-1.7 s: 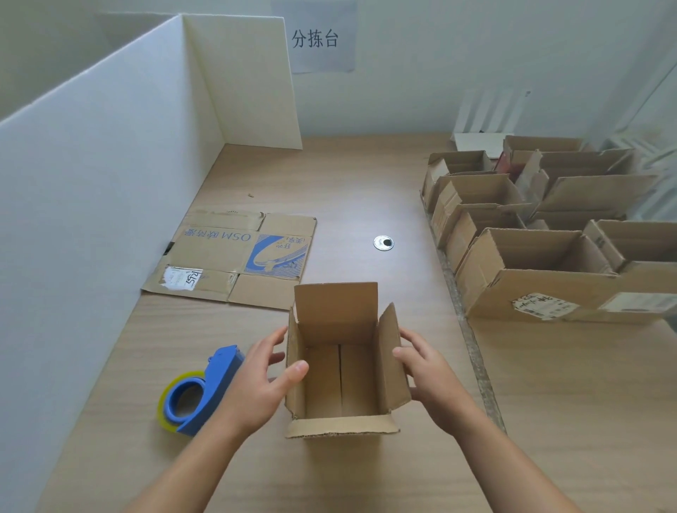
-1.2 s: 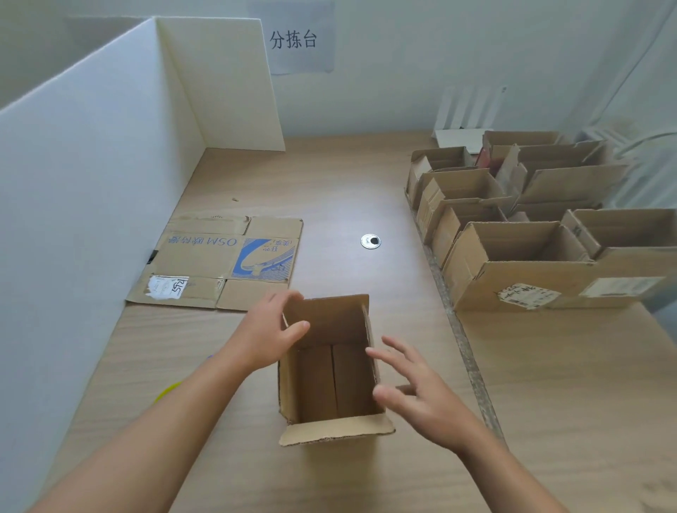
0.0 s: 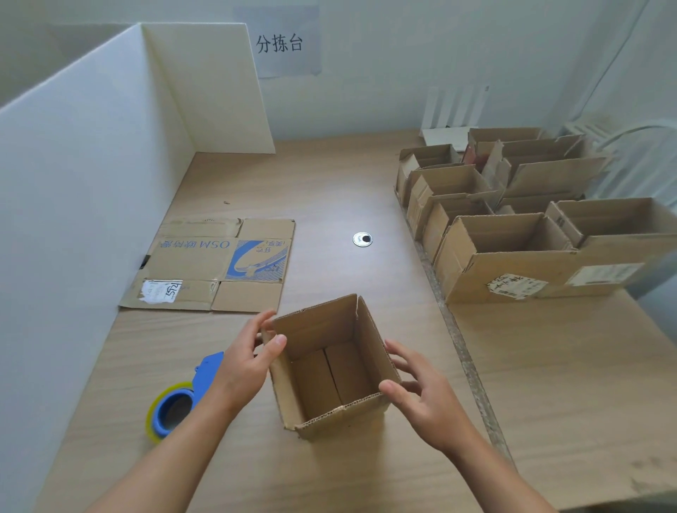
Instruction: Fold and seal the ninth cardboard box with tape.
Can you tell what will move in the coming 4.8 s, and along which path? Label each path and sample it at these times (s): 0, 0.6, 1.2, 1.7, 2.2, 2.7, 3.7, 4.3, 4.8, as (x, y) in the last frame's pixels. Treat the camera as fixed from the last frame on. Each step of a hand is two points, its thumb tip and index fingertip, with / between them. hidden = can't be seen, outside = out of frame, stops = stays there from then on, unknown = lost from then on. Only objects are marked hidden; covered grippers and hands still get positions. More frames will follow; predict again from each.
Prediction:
small cardboard box marked 36: (331, 367) (331, 367) (336, 381) (435, 393) outside outside outside outside (661, 308)
left hand: (281, 337)/(278, 310) (271, 326)/(292, 332) (271, 353)/(303, 340) (372, 360)/(390, 335) (634, 395)/(637, 355) outside/(671, 327) (674, 335)/(645, 297) (643, 346)/(644, 312) (636, 352)/(624, 322)
right hand: (383, 381)/(382, 340) (359, 452)/(365, 420) (350, 419)/(395, 382) (445, 431)/(507, 408) outside outside outside outside outside

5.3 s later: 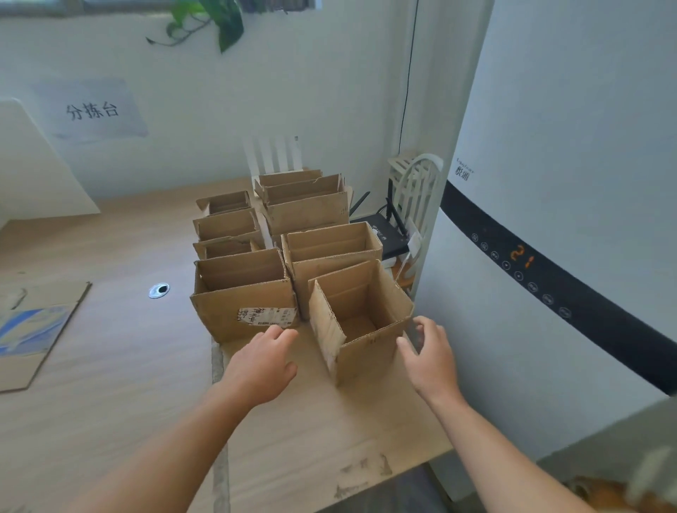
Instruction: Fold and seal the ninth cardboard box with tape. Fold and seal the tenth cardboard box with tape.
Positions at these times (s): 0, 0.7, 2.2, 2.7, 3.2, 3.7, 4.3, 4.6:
cardboard box with blue OSM print: (34, 330) (34, 330) (17, 351) (49, 355) (57, 323) (70, 342) (65, 363) (63, 364)
left hand: (294, 356)/(297, 327) (42, 453)/(54, 413) outside outside outside outside outside outside
right hand: (399, 337)/(410, 321) (108, 421)/(129, 399) outside/(21, 336) (26, 334)/(67, 314) (72, 315)/(74, 318) (61, 302)/(109, 302) (3, 331)/(61, 290) (36, 327)/(69, 283)

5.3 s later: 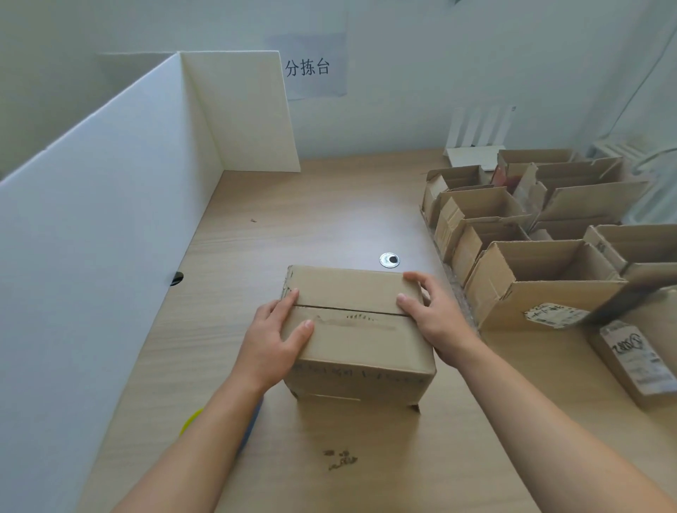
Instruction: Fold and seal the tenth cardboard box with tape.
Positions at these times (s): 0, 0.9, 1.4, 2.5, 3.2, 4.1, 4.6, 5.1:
cardboard box with blue OSM print: (358, 336) (366, 360) (352, 374) (344, 372) (348, 369) (365, 369) stops
blue tape dispenser with yellowish roll: (220, 423) (220, 423) (220, 423) (215, 423) (270, 343) (309, 343) stops
left hand: (308, 320)/(296, 287) (327, 347)/(314, 319) (313, 362)/(297, 338) (237, 436)/(217, 384) (276, 372)/(292, 332) (317, 366)/(335, 346) (310, 372)/(341, 331) (311, 374)/(341, 333)
right hand: (394, 293)/(399, 276) (404, 328)/(413, 303) (338, 365)/(338, 340) (342, 359)/(340, 344) (348, 344)/(341, 313) (355, 339)/(351, 337) (425, 321)/(422, 321) (434, 328)/(440, 334)

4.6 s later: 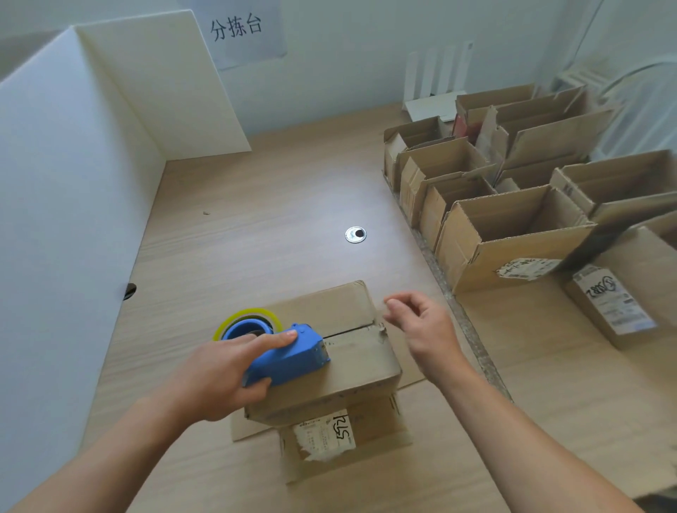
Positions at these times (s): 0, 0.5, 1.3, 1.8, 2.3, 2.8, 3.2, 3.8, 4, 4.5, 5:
cardboard box with blue OSM print: (326, 370) (326, 370) (326, 370) (319, 369) (311, 363) (313, 364) (314, 365) (334, 364) stops
blue tape dispenser with yellowish roll: (272, 347) (270, 348) (270, 347) (263, 345) (130, 359) (143, 354) (111, 341) (158, 332) (225, 332) (257, 332) (278, 332)
left hand: (265, 384)/(292, 334) (267, 385)/(292, 337) (278, 382)/(294, 333) (267, 379)/(287, 332) (133, 372)/(167, 316) (155, 381)/(191, 320) (131, 370)/(176, 326) (179, 366)/(208, 313) (241, 363)/(264, 320) (271, 358)/(289, 314) (289, 355)/(304, 317)
right hand: (390, 302)/(386, 303) (403, 305)/(408, 311) (373, 327)/(369, 292) (349, 352)/(342, 302) (348, 347)/(334, 310) (270, 343)/(269, 305) (252, 344)/(242, 304) (309, 300)/(316, 305) (339, 290)/(341, 296) (382, 300)/(386, 313) (397, 313)/(401, 319)

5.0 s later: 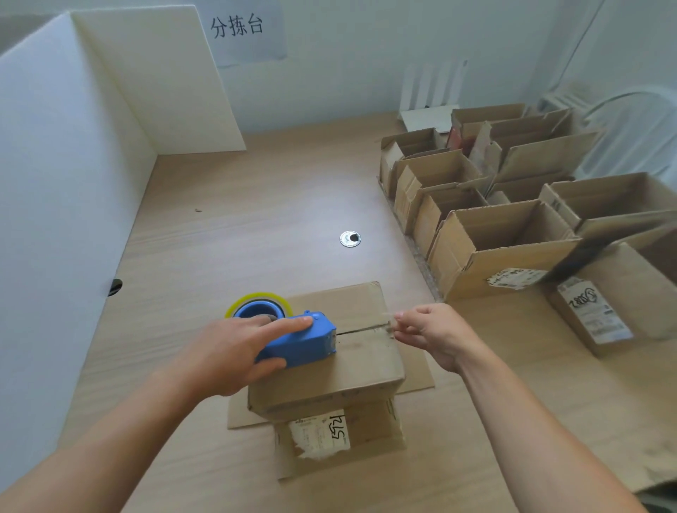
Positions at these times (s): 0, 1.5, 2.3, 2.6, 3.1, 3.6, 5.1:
blue tape dispenser with yellowish roll: (282, 332) (285, 331) (285, 332) (286, 332) (287, 329) (232, 336) (273, 312)
left hand: (286, 356)/(305, 318) (292, 349)/(310, 309) (292, 349)/(311, 308) (293, 350)/(310, 311) (292, 347)/(312, 310) (233, 340)/(266, 301) (278, 318)/(311, 270)
right hand: (393, 317)/(397, 323) (394, 323)/(401, 330) (399, 320)/(414, 327) (387, 326)/(398, 331) (352, 347)/(348, 303) (349, 338)/(339, 304) (434, 297)/(430, 305)

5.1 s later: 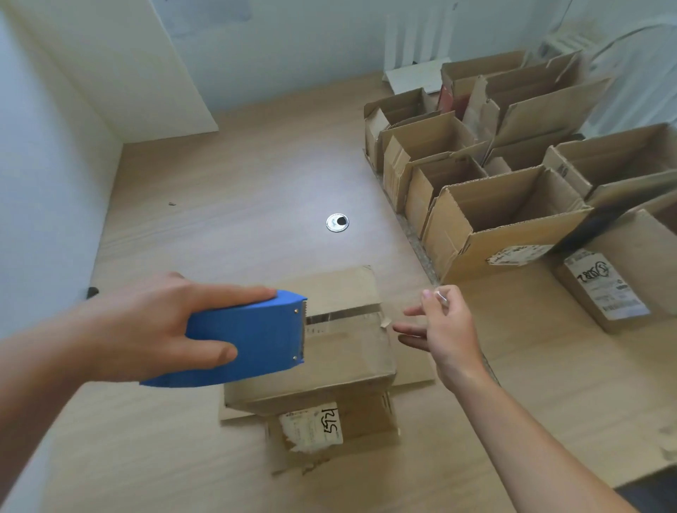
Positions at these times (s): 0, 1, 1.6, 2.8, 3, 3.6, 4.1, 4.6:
cardboard box with blue OSM print: (315, 360) (315, 360) (315, 360) (302, 366) (302, 366) (296, 363) (296, 368) (305, 367)
blue tape dispenser with yellowish roll: (233, 341) (254, 338) (261, 335) (211, 344) (180, 340) (120, 363) (164, 379) (168, 399)
left hand: (241, 344)/(275, 285) (261, 346)/(290, 302) (263, 335)/(292, 292) (215, 347)/(253, 305) (186, 342)/(225, 298) (128, 361)/(168, 329) (169, 376)/(201, 351) (172, 399)/(206, 363)
right hand: (428, 290)/(423, 299) (440, 315)/(435, 323) (378, 330)/(392, 345) (337, 341)/(330, 306) (337, 338)/(330, 303) (332, 342)/(322, 314) (297, 371)/(295, 317) (281, 364)/(283, 329)

